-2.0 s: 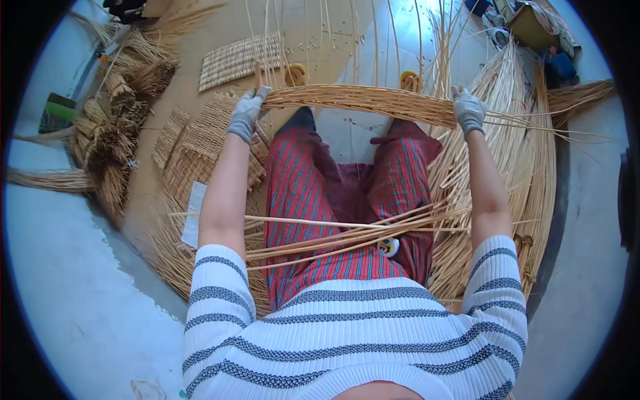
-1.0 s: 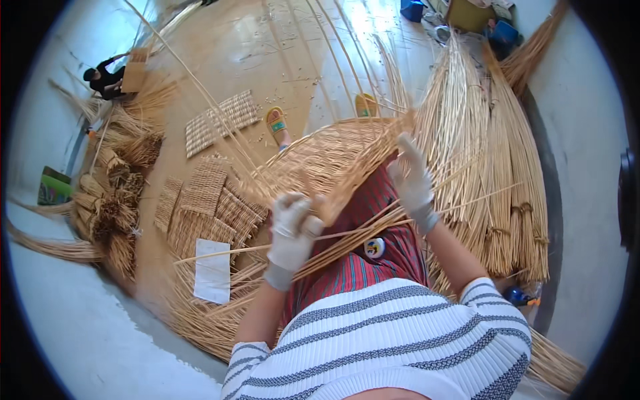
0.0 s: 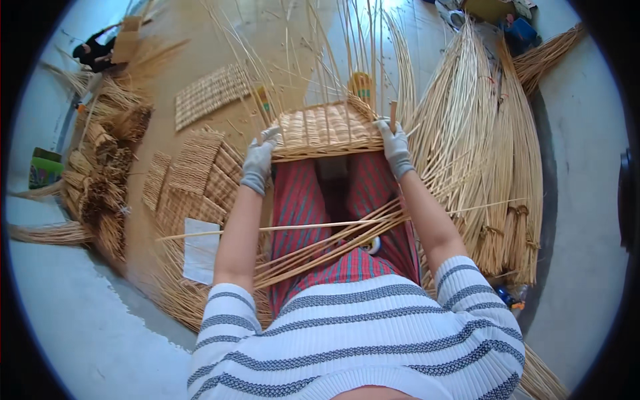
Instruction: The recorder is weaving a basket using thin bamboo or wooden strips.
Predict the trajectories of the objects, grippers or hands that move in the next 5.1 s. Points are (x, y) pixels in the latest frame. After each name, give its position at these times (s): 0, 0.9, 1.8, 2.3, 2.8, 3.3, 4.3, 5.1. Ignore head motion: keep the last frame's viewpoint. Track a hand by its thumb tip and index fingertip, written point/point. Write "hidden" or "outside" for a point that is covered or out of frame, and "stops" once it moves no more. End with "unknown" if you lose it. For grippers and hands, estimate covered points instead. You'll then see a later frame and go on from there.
thin wicker strip: hidden hidden hidden hidden hidden hidden (374, 231) (440, 144)
left hand: (273, 138)/(275, 133) (270, 147)/(273, 145) (266, 154)/(256, 146) (381, 154)/(376, 136) (382, 153)/(373, 142) (387, 153)/(376, 140) (360, 167)/(359, 149) (323, 170)/(323, 172)
right hand: (379, 122)/(378, 122) (381, 122)/(378, 124) (356, 192)/(352, 181) (387, 93)/(371, 105) (377, 90)/(369, 105) (379, 85)/(383, 111) (364, 218)/(364, 202) (447, 142)/(445, 138)

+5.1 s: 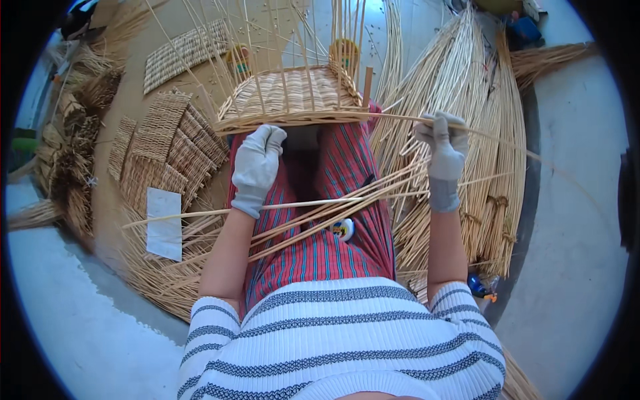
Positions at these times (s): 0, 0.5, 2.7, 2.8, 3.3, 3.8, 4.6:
thin wicker strip: (430, 120) (427, 113) (258, 97) (280, 86) (378, 46) (383, 127) (227, 94)
left hand: (291, 137)/(290, 138) (350, 101)/(332, 91) (360, 125)/(357, 104) (356, 122)/(355, 95) (349, 122)/(356, 90) (348, 123)/(352, 94) (307, 77)/(310, 81)
right hand: (438, 119)/(436, 114) (433, 109)/(430, 106) (327, 114)/(326, 106) (364, 102)/(360, 92) (390, 36)/(384, 30) (403, 116)/(400, 109) (342, 107)/(354, 100)

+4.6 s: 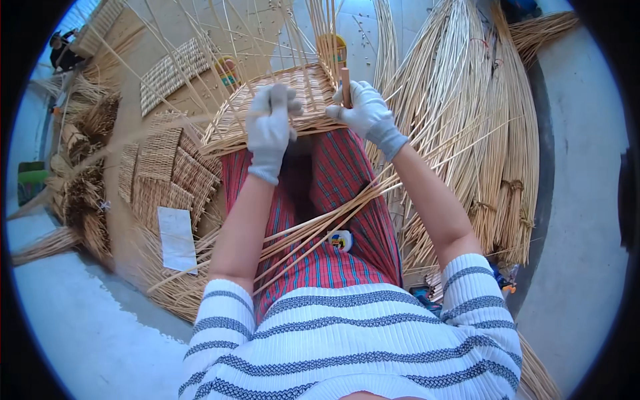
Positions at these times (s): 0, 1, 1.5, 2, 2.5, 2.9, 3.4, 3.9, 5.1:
small bunch of wicker strips: (325, 222) (325, 222) (325, 222) (325, 222) (353, 170) (287, 112) (355, 167) (308, 214) (308, 214)
thin pale wicker strip: hidden (308, 213) (339, 148) (409, 121) (471, 126) (454, 116) hidden hidden hidden
thin wicker strip: hidden hidden hidden hidden hidden hidden hidden (363, 135) (398, 100)
left hand: (283, 87)/(290, 88) (263, 236)/(258, 230) (251, 203)/(253, 193) (324, 233)/(313, 187) (283, 191)/(278, 185) (263, 188)/(257, 187) (299, 208)/(302, 194) (230, 178)/(231, 172) (314, 134)/(304, 111)
right hand: (330, 110)/(343, 100) (322, 184)/(319, 177) (392, 116)/(382, 121) (391, 140)/(383, 136) (465, 161)/(458, 160) (441, 149)/(439, 153) (347, 219)/(339, 203) (391, 128)/(393, 116) (419, 92)/(419, 90)

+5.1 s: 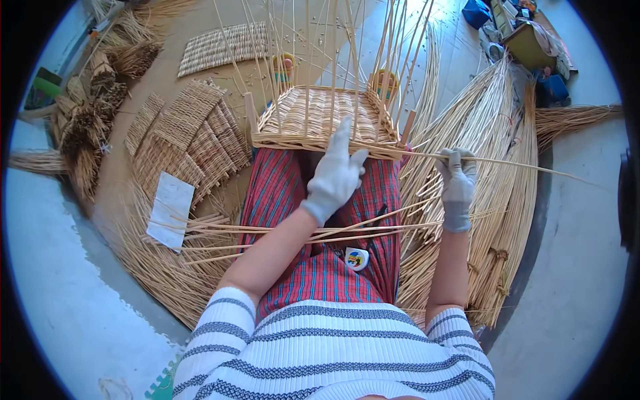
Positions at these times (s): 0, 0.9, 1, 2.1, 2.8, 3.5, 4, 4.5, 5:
thin wicker strip: (450, 157) (377, 60) (395, 43) (490, 148) (490, 148) (490, 148) (490, 148) (504, 160) (432, 80)
thin wicker strip: hidden hidden hidden (371, 185) (452, 182) (340, 31) (458, 142) (501, 149) (501, 149)
left hand: (360, 159)/(358, 135) (366, 126)/(363, 136) (366, 126)/(362, 135) (286, 187)/(287, 177) (298, 140)/(310, 112) (344, 120)/(344, 132) (356, 123)/(343, 134) (385, 128)/(379, 128) (387, 126)/(380, 137)
right hand: (455, 153)/(456, 151) (367, 50)/(370, 27) (377, 42)/(387, 22) (410, 175)/(416, 175) (419, 155)/(417, 154) (339, 55)/(340, 20) (421, 134)/(411, 131) (436, 136)/(441, 137) (400, 60)/(396, 61)

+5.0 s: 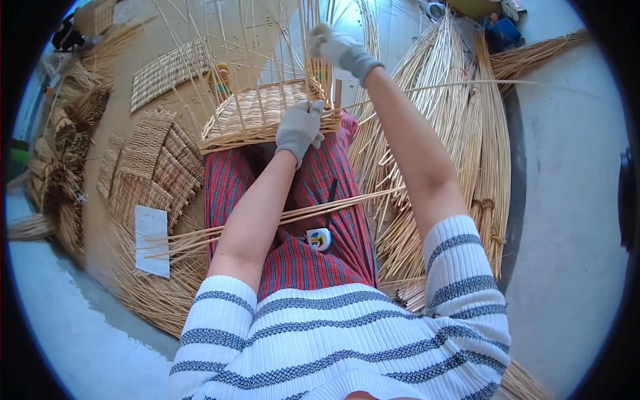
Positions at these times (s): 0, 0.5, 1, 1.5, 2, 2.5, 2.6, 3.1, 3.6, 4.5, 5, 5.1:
white tape measure: (319, 239) (319, 239) (319, 239) (310, 233) (295, 195) (365, 83) (360, 83) (355, 81) (350, 90) (326, 226) stops
small bunch of wicker strips: (305, 213) (305, 213) (305, 213) (272, 228) (287, 228) stops
thin wicker strip: (322, 40) (411, 115) (411, 115) (411, 115) (411, 115) (411, 115) (411, 115) (411, 115) (411, 115) (448, 96) (177, 152) (175, 142)
thin wicker strip: (440, 85) (386, 91) (387, 101) (417, 109) stops
left hand: (321, 103)/(319, 116) (330, 122)/(325, 86) (338, 132)/(333, 89) (299, 218)/(302, 205) (282, 189)/(292, 185) (187, 108)/(189, 106) (191, 110)/(194, 102) (190, 113)/(196, 105) (187, 113)/(192, 105) (335, 136)/(331, 94) (263, 112)/(267, 105) (238, 108)/(246, 107)
right hand: (316, 37)/(315, 39) (357, 96)/(356, 95) (351, 97)/(355, 95) (316, 250)/(310, 242) (287, 202)/(279, 187) (354, 81)/(363, 79) (353, 82)/(360, 79) (351, 85)/(339, 77) (344, 95)/(337, 90) (387, 109)/(399, 108) (316, 88)/(328, 70) (317, 105)/(334, 91)

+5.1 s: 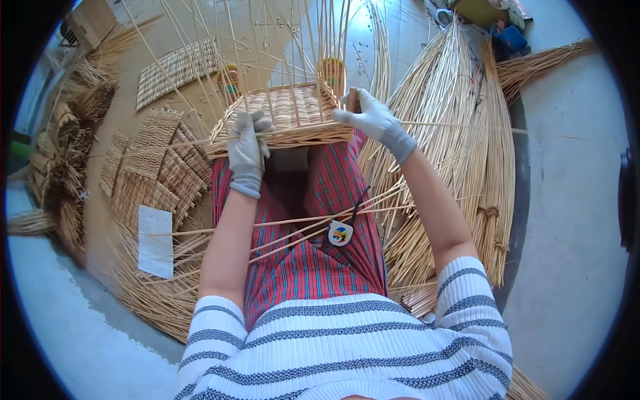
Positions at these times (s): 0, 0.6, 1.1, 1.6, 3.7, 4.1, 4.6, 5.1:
partly woven wicker basket: (282, 120) (282, 121) (266, 127) (265, 123) (276, 117) (276, 121) (273, 129) (280, 119)
thin wicker strip: hidden (288, 234) (308, 165) (415, 170) (446, 113) (441, 93) (414, 102) (414, 102)
thin wicker strip: (295, 221) (295, 221) (295, 221) (295, 221) (295, 221) (295, 221) (272, 133) (407, 112)
left hand: (252, 111)/(260, 110) (270, 166)/(268, 128) (245, 192)/(246, 186) (278, 145)/(259, 127) (314, 110)/(314, 123) (309, 112)/(307, 107) (198, 196)/(202, 193) (213, 147)/(210, 134)
right hand: (334, 111)/(349, 97) (344, 97)/(357, 90) (281, 181)/(275, 159) (380, 143)/(379, 141) (309, 41)/(326, 13) (377, 109)/(369, 108) (343, 153)/(341, 136) (368, 119)/(370, 117)

